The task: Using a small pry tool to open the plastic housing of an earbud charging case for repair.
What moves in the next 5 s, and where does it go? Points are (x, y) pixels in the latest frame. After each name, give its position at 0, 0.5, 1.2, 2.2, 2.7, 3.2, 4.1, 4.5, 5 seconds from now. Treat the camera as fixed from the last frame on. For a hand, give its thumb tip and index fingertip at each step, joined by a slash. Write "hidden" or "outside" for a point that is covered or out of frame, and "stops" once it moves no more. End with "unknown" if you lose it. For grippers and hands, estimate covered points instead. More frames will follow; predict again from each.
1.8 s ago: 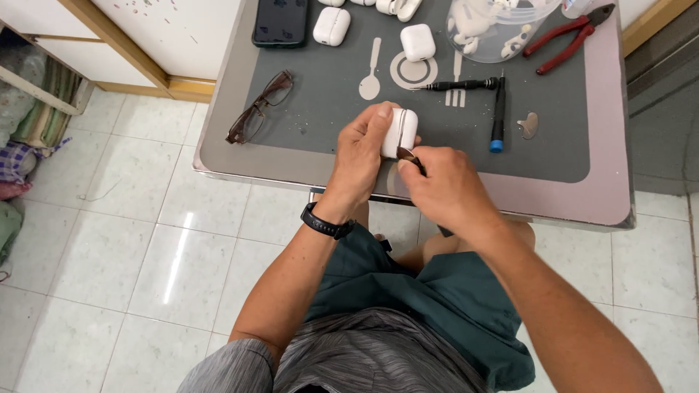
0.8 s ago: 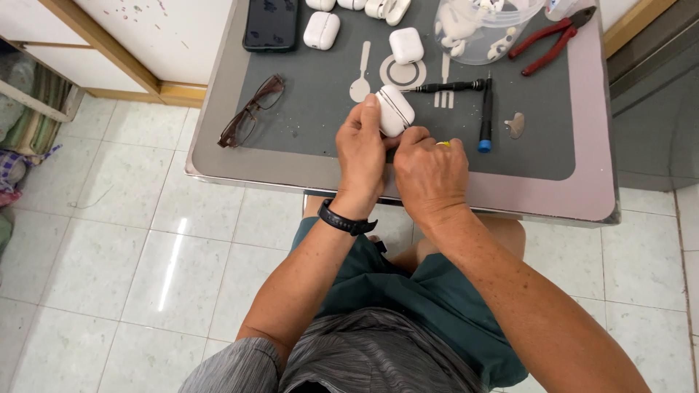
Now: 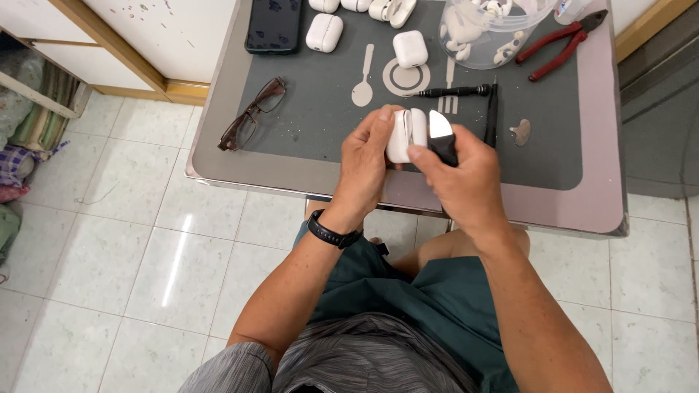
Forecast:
white earbud charging case: (407, 135) (404, 132) (409, 137) (400, 143) (403, 142) (404, 141) (415, 150) (417, 146) (412, 145)
black-handled pry knife: (442, 141) (448, 142) (552, 114) (560, 136) stops
small flat metal pry pick: (521, 132) (521, 132) (521, 132) (503, 126) (409, 150) (410, 149) (420, 156) (424, 158) (425, 149)
left hand: (386, 110)/(406, 113) (379, 98)/(398, 127) (394, 108)/(400, 134) (384, 112)/(398, 127) (386, 112)/(398, 117) (390, 113)/(401, 117) (414, 127)/(415, 131) (421, 132)/(413, 133) (405, 121)/(408, 128)
right hand: (413, 148)/(428, 143) (439, 143)/(432, 137) (511, 130)/(521, 140) (504, 134)/(523, 152) (410, 159)/(401, 184) (411, 160)/(400, 176) (415, 169)/(417, 198) (429, 167)/(435, 195) (423, 164)/(436, 189)

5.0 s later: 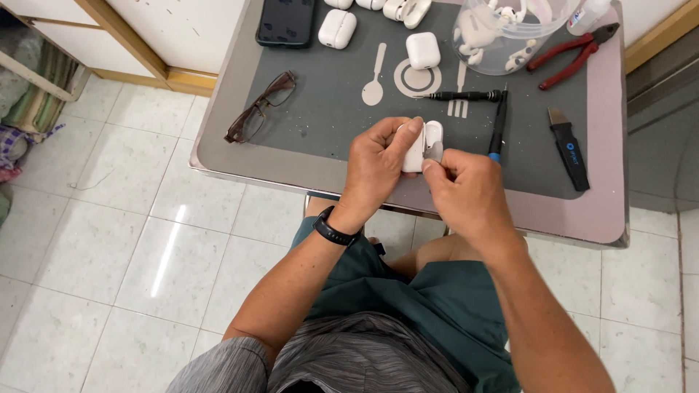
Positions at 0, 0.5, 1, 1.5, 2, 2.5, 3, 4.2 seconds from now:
white earbud charging case: (422, 146) (421, 150) (415, 141) (375, 94) hidden hidden hidden (325, 69)
small flat metal pry pick: (434, 152) (426, 158) (471, 151) (520, 138) (596, 136) (542, 137) (534, 137) (522, 143)
left hand: (416, 122)/(418, 130) (427, 129)/(424, 130) (409, 107)/(417, 117) (398, 104)/(382, 73) (396, 31)/(376, 30) (477, 28)/(471, 17) (474, 11)/(465, 11) (409, 142)/(407, 107)
right hand: (430, 167)/(443, 191) (430, 175)/(442, 188) (458, 160)/(451, 184) (516, 144)/(495, 150) (578, 139)/(550, 145) (537, 146)/(529, 165) (528, 146)/(543, 129) (447, 157)/(441, 140)

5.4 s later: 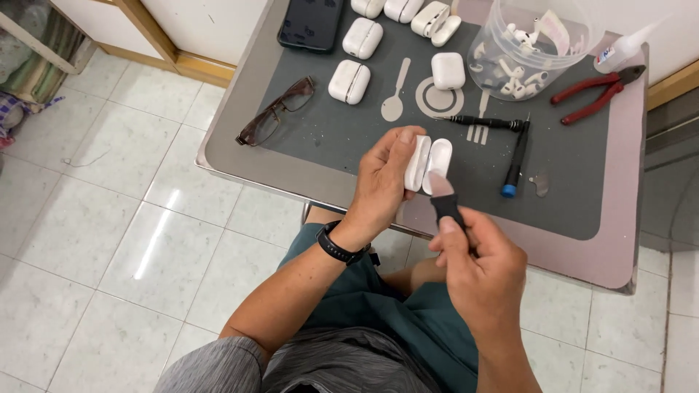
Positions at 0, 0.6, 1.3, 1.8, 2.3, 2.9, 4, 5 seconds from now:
black-handled pry knife: (446, 204) (434, 205) (451, 202) (459, 191) (527, 185) (553, 173) (557, 195) (557, 195)
white earbud charging case: (428, 165) (428, 171) (440, 172) (442, 167) (432, 152) (473, 155) (426, 142) (428, 133)
left hand: (409, 132)/(428, 145) (407, 139)/(430, 137) (453, 161)/(448, 147) (430, 143)/(437, 143) (439, 135)/(436, 120) (467, 164)/(481, 133) (419, 119)/(425, 104) (452, 139)/(419, 102)
right hand: (449, 224)/(441, 218) (440, 221)/(427, 228) (445, 204)/(446, 238) (447, 191)/(442, 229) (514, 190)/(504, 223) (555, 172)/(561, 173) (425, 170)/(449, 150) (425, 165)/(439, 146)

